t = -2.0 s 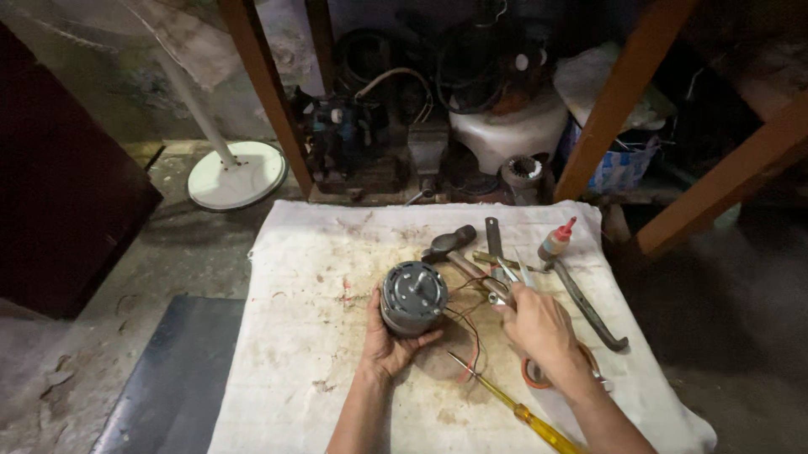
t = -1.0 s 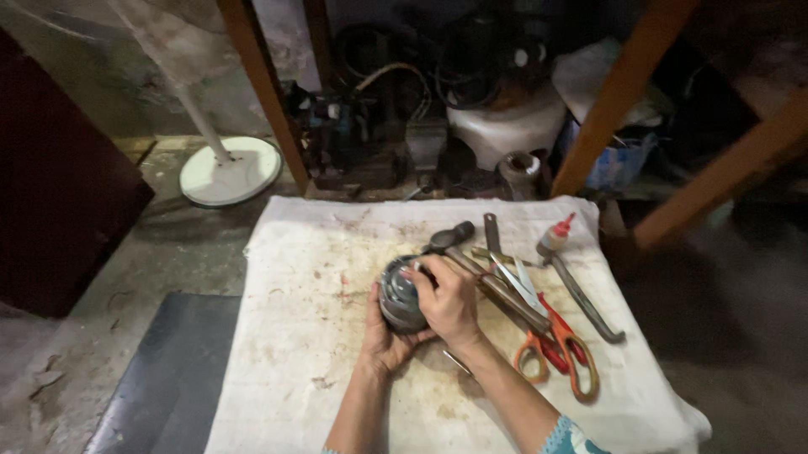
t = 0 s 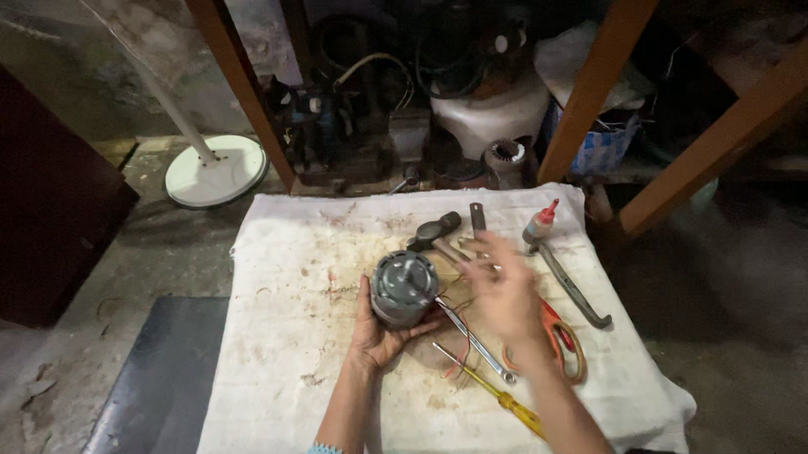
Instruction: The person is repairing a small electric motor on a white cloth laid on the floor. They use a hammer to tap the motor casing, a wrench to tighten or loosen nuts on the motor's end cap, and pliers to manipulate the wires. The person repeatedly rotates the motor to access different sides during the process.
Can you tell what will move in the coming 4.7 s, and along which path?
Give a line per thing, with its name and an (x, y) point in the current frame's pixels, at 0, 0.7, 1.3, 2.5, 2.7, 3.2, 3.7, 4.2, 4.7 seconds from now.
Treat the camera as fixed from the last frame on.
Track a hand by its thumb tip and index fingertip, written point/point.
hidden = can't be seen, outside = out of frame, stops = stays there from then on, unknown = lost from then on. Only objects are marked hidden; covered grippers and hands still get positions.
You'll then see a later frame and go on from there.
small grey electric motor: (404, 289) (387, 284) (391, 284) (392, 290) (393, 291) (395, 291) stops
red-handled pliers: (559, 330) (559, 330) (497, 301) (445, 304) (468, 268) (429, 310) (389, 313) (389, 285) (411, 276)
orange-handled scissors: (549, 328) (538, 308) (498, 321) (460, 345) stops
left hand: (359, 277)/(417, 276) (349, 281)/(410, 275) (353, 279)/(414, 276) (351, 282)/(406, 277) (353, 283)/(408, 278) (355, 283)/(400, 275) (364, 283)/(399, 277) (363, 283)/(401, 274) (361, 280)/(405, 271)
right hand: (470, 268)/(480, 239) (520, 357)/(557, 304) (510, 301)/(515, 312) (469, 311)/(461, 302) (498, 302)/(494, 274) (459, 329)/(450, 314) (415, 331)/(412, 301) (437, 327)/(433, 278) (446, 303)/(439, 271)

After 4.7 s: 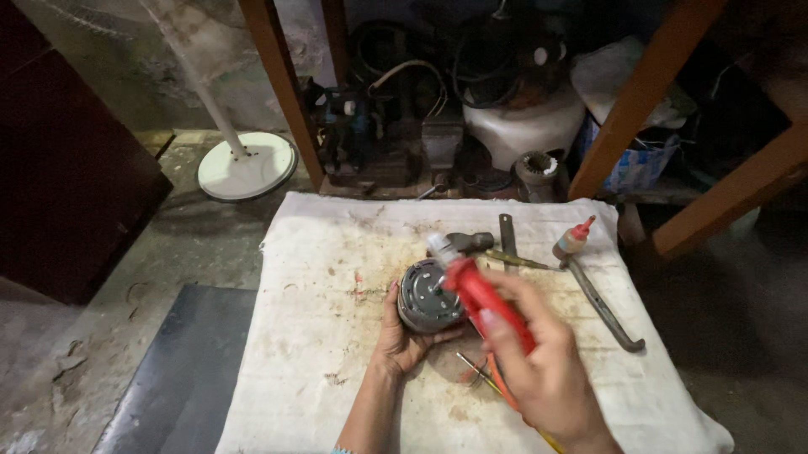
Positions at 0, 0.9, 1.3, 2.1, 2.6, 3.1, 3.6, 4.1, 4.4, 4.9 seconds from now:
red-handled pliers: (475, 288) (474, 287) (473, 294) (477, 351) (510, 334) (561, 294) (555, 329) stops
right hand: (489, 315)/(481, 282) (485, 295)/(476, 267) (483, 295)/(473, 266) (493, 369)/(481, 334) (530, 378)/(525, 336) (561, 315)/(567, 282) (446, 294)/(434, 268) (435, 280)/(435, 274) (433, 270)/(447, 274) (474, 230)/(442, 270)

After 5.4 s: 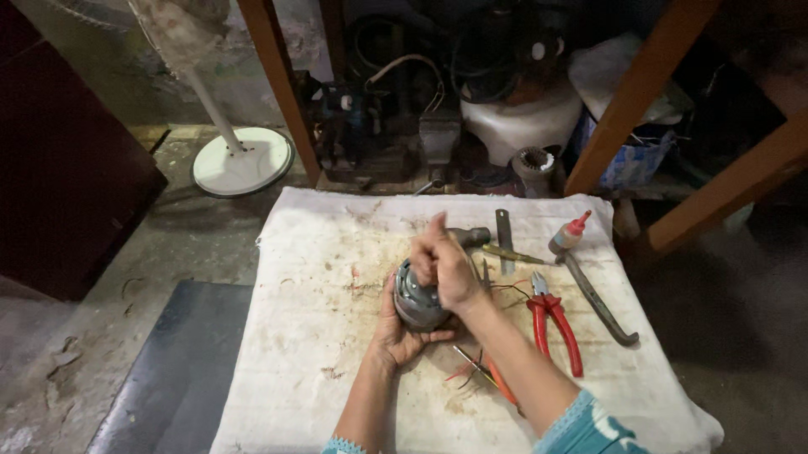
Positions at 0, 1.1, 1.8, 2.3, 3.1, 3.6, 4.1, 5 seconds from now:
small grey electric motor: (420, 298) (430, 306) (440, 280) (454, 287) (444, 292) (443, 299) (450, 323) (461, 322)
left hand: (387, 273)/(443, 281) (398, 277)/(444, 279) (435, 310)/(406, 263) (438, 313)/(416, 254) (466, 324)/(413, 262) (457, 335)/(420, 264) (458, 360)/(430, 292) (465, 358)/(448, 300)
right hand: (445, 217)/(433, 267) (437, 229)/(422, 263) (544, 286)/(545, 268) (539, 278)/(545, 272) (534, 277)/(538, 281) (532, 280)/(535, 285) (530, 279)/(535, 286) (536, 277)/(540, 287)

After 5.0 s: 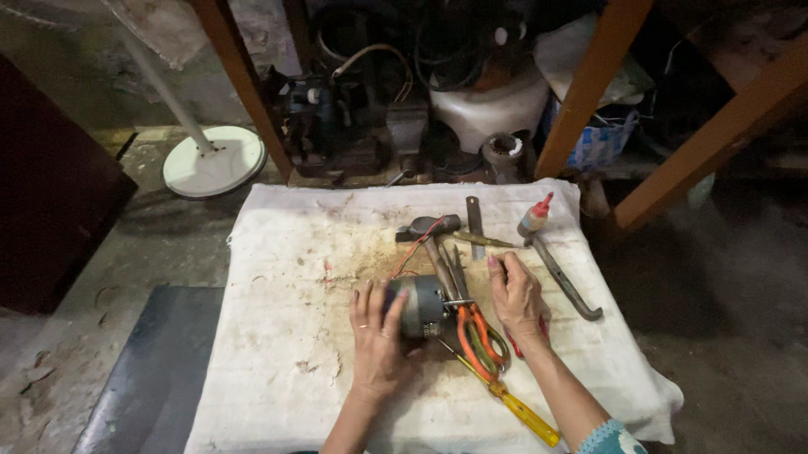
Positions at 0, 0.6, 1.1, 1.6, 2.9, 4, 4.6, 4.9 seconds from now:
small grey electric motor: (415, 306) (424, 303) (418, 284) (407, 291) (407, 291) (407, 279) (398, 289) (399, 287)
left hand: (428, 342)/(403, 287) (420, 318)/(420, 253) (423, 321)/(418, 249) (343, 270)/(332, 254) (463, 341)/(472, 334) (439, 313)/(383, 257) (395, 327)/(385, 260) (397, 326)/(384, 260)
right hand: (492, 258)/(498, 267) (494, 258)/(498, 265) (497, 260)/(501, 265) (494, 259)/(499, 267) (493, 260)/(497, 266) (443, 253)/(443, 245) (448, 248)/(437, 224) (443, 279)/(418, 263)

